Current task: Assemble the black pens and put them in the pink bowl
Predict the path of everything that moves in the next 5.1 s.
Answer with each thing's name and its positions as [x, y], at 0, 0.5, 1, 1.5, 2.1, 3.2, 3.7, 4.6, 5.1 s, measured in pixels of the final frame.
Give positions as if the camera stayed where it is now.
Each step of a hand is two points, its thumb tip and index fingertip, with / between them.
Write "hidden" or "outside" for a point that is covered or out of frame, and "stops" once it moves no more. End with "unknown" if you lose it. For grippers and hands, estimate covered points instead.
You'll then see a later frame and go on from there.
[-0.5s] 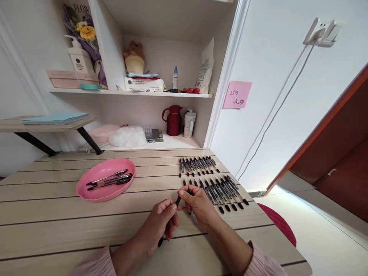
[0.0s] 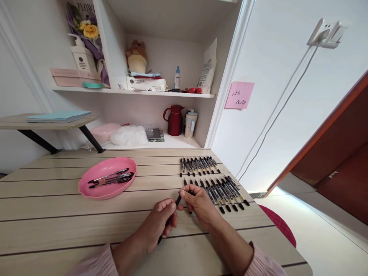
black gel pen: [170, 218] [168, 201] [163, 196] [156, 197] stops
clear and black pen cap: hidden [184, 196] [174, 191] [168, 185] [176, 166] stops
left hand: [177, 202]/[182, 209] [183, 204]/[179, 202] [176, 193]/[173, 195] [167, 185]/[167, 190] stops
right hand: [181, 192]/[182, 194] [184, 186]/[184, 187] [180, 176]/[180, 177] [169, 190]/[174, 192] [179, 168]/[177, 166] [183, 169]/[180, 169] [181, 172]/[179, 172] [182, 172]/[185, 174] [183, 174]/[186, 174]

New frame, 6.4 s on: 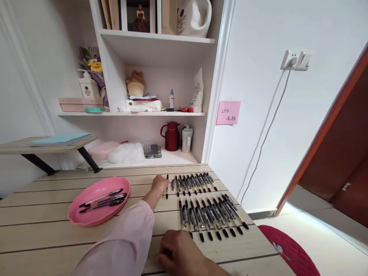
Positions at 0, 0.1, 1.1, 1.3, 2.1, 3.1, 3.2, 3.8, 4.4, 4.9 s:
black gel pen: hidden hidden hidden hidden hidden [126, 198] [153, 221] [163, 248] [161, 250] [159, 250]
clear and black pen cap: hidden hidden hidden hidden hidden [137, 188] [164, 210] [179, 225] [179, 222] [183, 219]
right hand: [161, 261]/[160, 259] [160, 266]/[160, 262] [156, 273]/[158, 262] [156, 273]/[157, 262] [158, 267]/[160, 263] [161, 243]/[163, 247] [165, 232]/[165, 228] [170, 223]/[174, 231] [170, 224]/[173, 229] [177, 220]/[178, 223]

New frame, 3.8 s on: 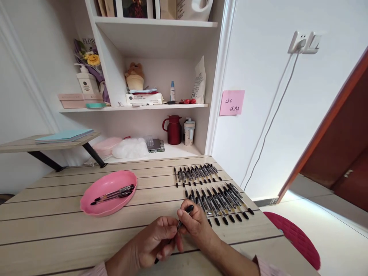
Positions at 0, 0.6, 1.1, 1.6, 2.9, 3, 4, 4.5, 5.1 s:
black gel pen: [174, 233] [172, 235] [170, 235] [162, 222] [159, 218] [159, 218] [160, 219] stops
clear and black pen cap: [187, 212] [186, 209] [189, 207] [190, 196] [176, 210] stops
left hand: [179, 228]/[182, 236] [181, 225]/[182, 235] [177, 231]/[186, 234] [167, 206]/[171, 210] [164, 205]/[169, 204] [164, 204]/[169, 204] [165, 204]/[170, 205] [168, 208]/[168, 211] [166, 204]/[168, 209]
right hand: [179, 210]/[183, 217] [179, 211]/[182, 216] [186, 207]/[187, 210] [193, 192]/[193, 188] [182, 199]/[178, 200] [182, 200]/[178, 201] [182, 205]/[181, 200] [170, 189]/[172, 198] [166, 192]/[169, 200]

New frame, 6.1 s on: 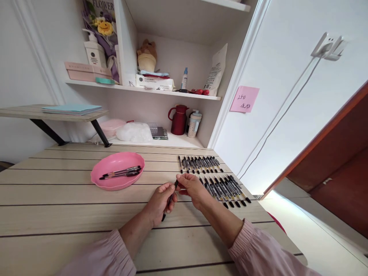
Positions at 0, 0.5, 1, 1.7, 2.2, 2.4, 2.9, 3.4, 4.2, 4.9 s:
black gel pen: [170, 200] [171, 198] [170, 199] [170, 200] [170, 200] [170, 199] [171, 200] [177, 194] [187, 191] [189, 191]
left hand: [177, 185]/[177, 191] [177, 186]/[178, 191] [177, 186]/[179, 190] [177, 186]/[179, 190] [177, 186]/[179, 190] [176, 186]/[180, 190] [178, 187]/[177, 189] [181, 183]/[180, 182] [186, 179]/[184, 179] [186, 179]/[185, 178]
right hand: [178, 174]/[179, 182] [180, 171]/[179, 172] [196, 198]/[196, 199] [192, 212]/[189, 208] [198, 201]/[198, 204] [195, 200]/[196, 203] [197, 199]/[199, 201] [202, 209]/[206, 219] [206, 210]/[207, 217] [207, 210]/[208, 217]

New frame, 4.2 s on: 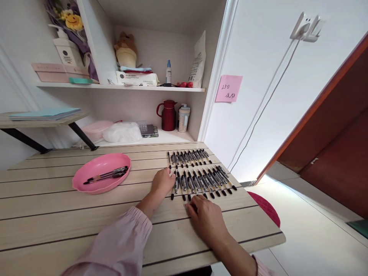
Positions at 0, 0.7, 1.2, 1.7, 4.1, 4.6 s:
right hand: [190, 203]/[193, 210] [191, 203]/[193, 210] [191, 203]/[192, 211] [190, 204]/[191, 212] [164, 155]/[165, 153] [151, 167]/[157, 170]

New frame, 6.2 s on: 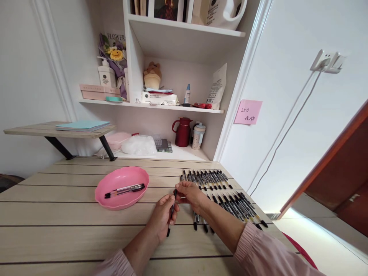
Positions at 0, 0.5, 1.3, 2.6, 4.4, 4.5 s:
black gel pen: [172, 212] [172, 211] [171, 210] [172, 210] [180, 180] [180, 180]
left hand: [177, 196]/[177, 202] [176, 196]/[179, 198] [175, 196]/[178, 198] [175, 195]/[178, 197] [181, 174]/[180, 175] [181, 174]/[181, 175]
right hand: [175, 184]/[177, 190] [185, 176]/[187, 176] [184, 186]/[183, 187] [185, 186]/[186, 186] [176, 255]/[177, 252] [176, 255]/[177, 251]

